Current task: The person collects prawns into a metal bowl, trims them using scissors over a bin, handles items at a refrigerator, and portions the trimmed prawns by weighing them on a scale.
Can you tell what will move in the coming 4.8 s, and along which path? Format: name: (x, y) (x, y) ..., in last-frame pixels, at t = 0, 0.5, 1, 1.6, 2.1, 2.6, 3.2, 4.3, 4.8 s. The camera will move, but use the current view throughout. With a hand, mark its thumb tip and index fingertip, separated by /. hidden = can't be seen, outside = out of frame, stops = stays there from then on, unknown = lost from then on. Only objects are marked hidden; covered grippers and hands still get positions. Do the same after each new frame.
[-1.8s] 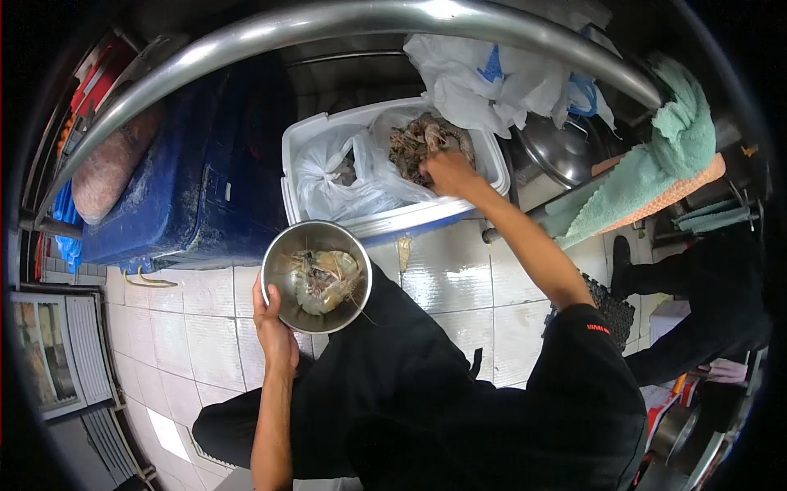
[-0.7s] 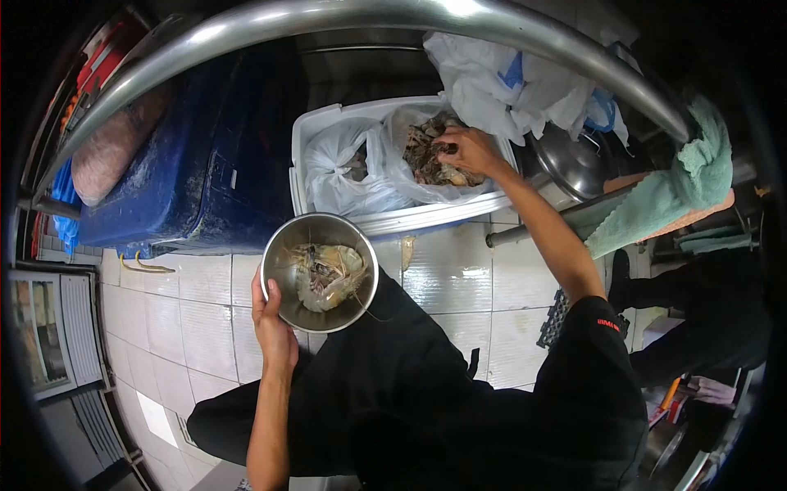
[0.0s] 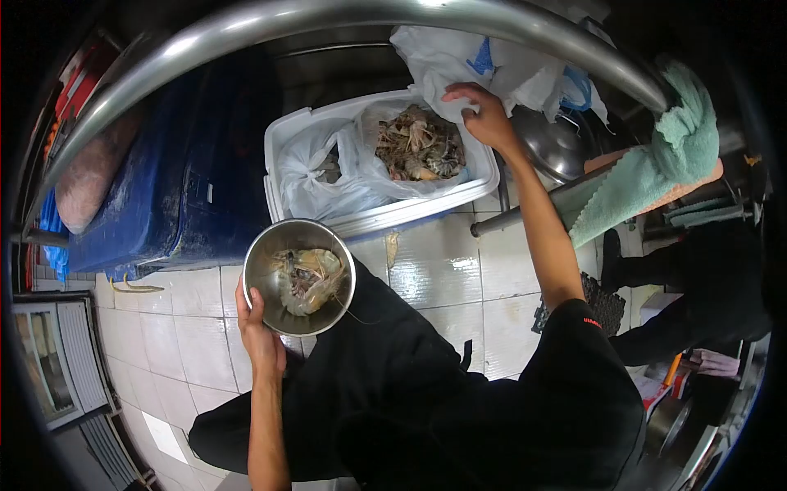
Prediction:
metal bowl of prawns: (299, 277) (292, 279) (251, 273) (165, 328) hidden hidden hidden hidden hidden
left hand: (253, 285)/(250, 268) (245, 286)/(243, 267) (214, 261)/(215, 238) (145, 335)/(151, 316) unknown
right hand: (469, 106)/(452, 95) (459, 163)/(445, 159) (450, 136)/(450, 124) (126, 263)/(120, 224) unknown

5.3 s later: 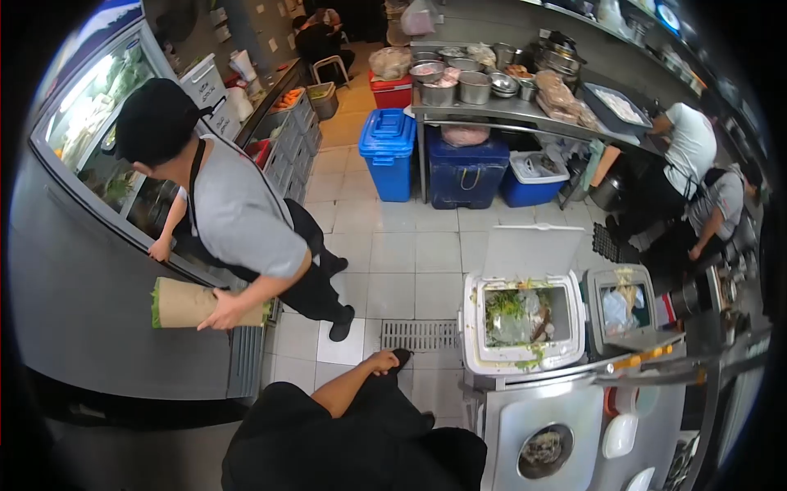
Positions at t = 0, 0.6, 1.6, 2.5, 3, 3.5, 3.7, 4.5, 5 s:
red and black scissors: hidden hidden (274, 50) (269, 54) (250, 43) (248, 59) (246, 60) (242, 51) (240, 45)
brown paper scrap: hidden hidden (251, 100) (251, 100) (253, 81) (261, 96) (259, 95) (256, 89) (258, 100)
left hand: (399, 360)/(399, 361) (420, 235)/(421, 237) (300, 191)/(302, 195) (245, 97)/(243, 100) (248, 79)/(247, 80) (257, 93)/(258, 94) (253, 90)/(256, 93) (253, 86)/(257, 86) (243, 98)/(244, 100)
right hand: (573, 448)/(588, 454) (616, 316)/(618, 326) (336, 91)/(338, 92) (279, 70)/(281, 70) (261, 61)/(265, 62) (260, 81)/(264, 82) (260, 83)/(265, 84) (263, 69)/(260, 82) (264, 64)/(264, 74)

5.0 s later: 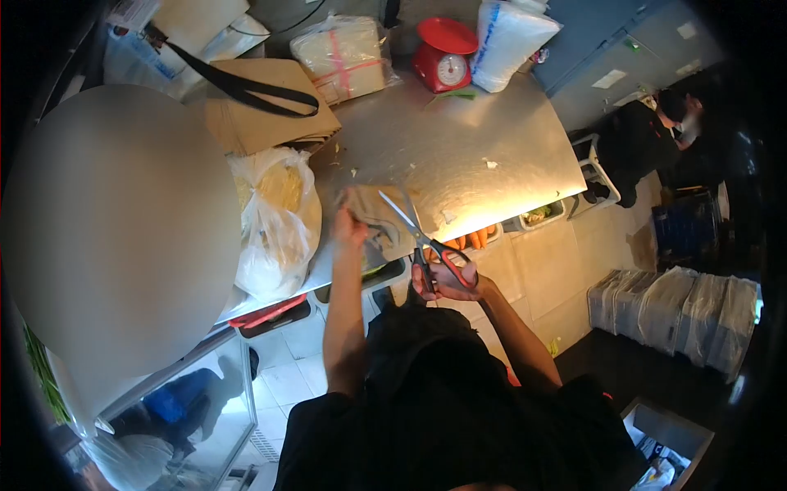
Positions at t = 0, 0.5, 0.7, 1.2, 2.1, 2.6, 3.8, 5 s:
red and black scissors: (422, 239) (472, 234) (469, 232) (554, 239) (581, 354) (394, 459) outside outside
brown paper scrap: (379, 218) (368, 198) (359, 194) (359, 193) (359, 190) (359, 190) hidden hidden
left hand: (349, 187)/(356, 182) (381, 205)/(384, 194) (383, 192)/(388, 187) (436, 185)/(431, 178) (376, 340)/(364, 337) (361, 458)/(355, 461) outside outside
right hand: (466, 247)/(419, 274) (413, 243)/(445, 204) (432, 231)/(446, 209) (526, 231)/(538, 225) (512, 297)/(516, 301) (395, 395)/(396, 378) outside outside

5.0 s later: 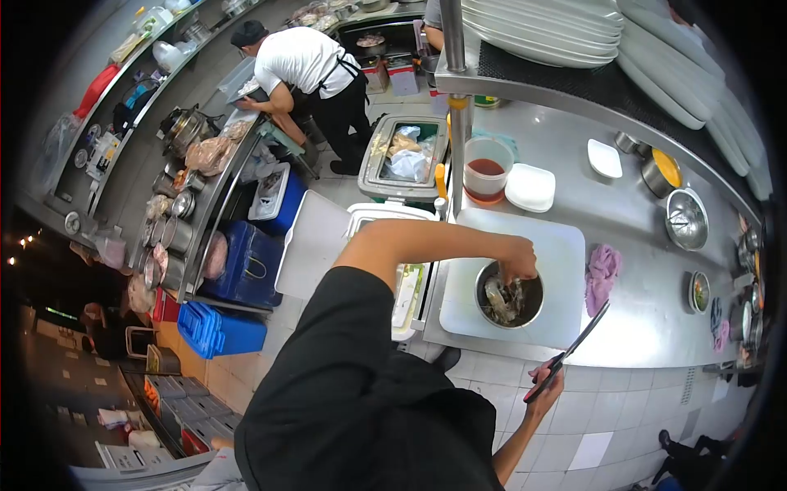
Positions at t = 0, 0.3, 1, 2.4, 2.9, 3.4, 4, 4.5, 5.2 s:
red and black scissors: (564, 355) (576, 350) (477, 233) (345, 197) (336, 195) (334, 198) (350, 210) (355, 211) (364, 204)
raw prawn: hidden (512, 287) (369, 218) (273, 207) (270, 205) (266, 208) (292, 214) (296, 219) (295, 220)
left hand: (505, 280)/(517, 275) (509, 277)/(513, 269) (369, 222)/(374, 211) (266, 213)/(268, 205) (263, 214)/(265, 206) (260, 215)/(261, 207) (283, 222)/(286, 215) stops
right hand: (546, 366)/(543, 366) (558, 360)/(555, 362) (452, 259)/(480, 250) (331, 214)/(344, 211) (324, 214)/(336, 210) (322, 216)/(334, 212) (337, 229)/(350, 226) (342, 232)/(355, 231) (353, 225)/(368, 230)

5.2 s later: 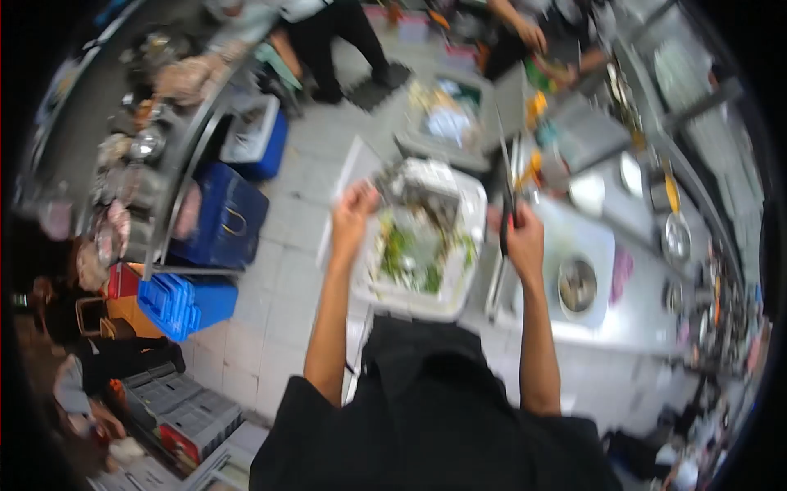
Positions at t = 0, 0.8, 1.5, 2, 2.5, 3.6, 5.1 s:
red and black scissors: (508, 190) (500, 215) (520, 220) (498, 221) (454, 237) (500, 220) (496, 220)
raw prawn: (386, 184) (451, 170) (450, 155) (459, 164) hidden (465, 171) (453, 199)
left hand: (377, 189)/(374, 179) (437, 163)/(443, 150) (435, 148)/(440, 136) (445, 149)/(450, 139) (420, 140)/(423, 131) (460, 161)/(458, 149) (443, 187)/(444, 179)
right hand: (490, 213)/(505, 221) (507, 255)/(525, 221) (522, 256)/(542, 234) (502, 254)/(518, 239) (447, 263)/(456, 251) (506, 249)/(517, 233) (498, 248)/(515, 235)

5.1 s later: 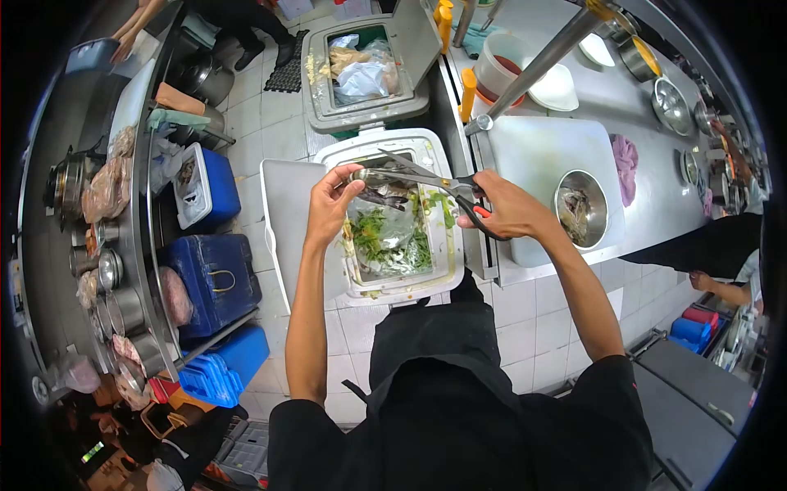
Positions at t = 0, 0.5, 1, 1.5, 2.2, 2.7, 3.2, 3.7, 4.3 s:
red and black scissors: (446, 184) (442, 186) (437, 181) (425, 235) (432, 219) (433, 222) (427, 232) (475, 311) (640, 264)
raw prawn: (382, 184) (382, 187) (382, 182) (359, 196) (357, 214) (376, 234) (383, 234) (359, 237) (618, 181)
left hand: (363, 178)/(362, 165) (360, 185)/(357, 169) (363, 180)/(359, 162) (339, 210)/(327, 197) (347, 217)/(349, 212) (362, 230)/(368, 228) (367, 235)/(376, 231) (375, 238)/(367, 226) (611, 177)/(621, 162)
right hand: (460, 221)/(480, 189) (459, 222)/(474, 198) (450, 214)/(469, 197) (447, 247)/(422, 273) (434, 256)/(456, 224) (454, 249)/(463, 200) (450, 261)/(454, 210) (471, 319)/(480, 323) (663, 295)/(632, 303)

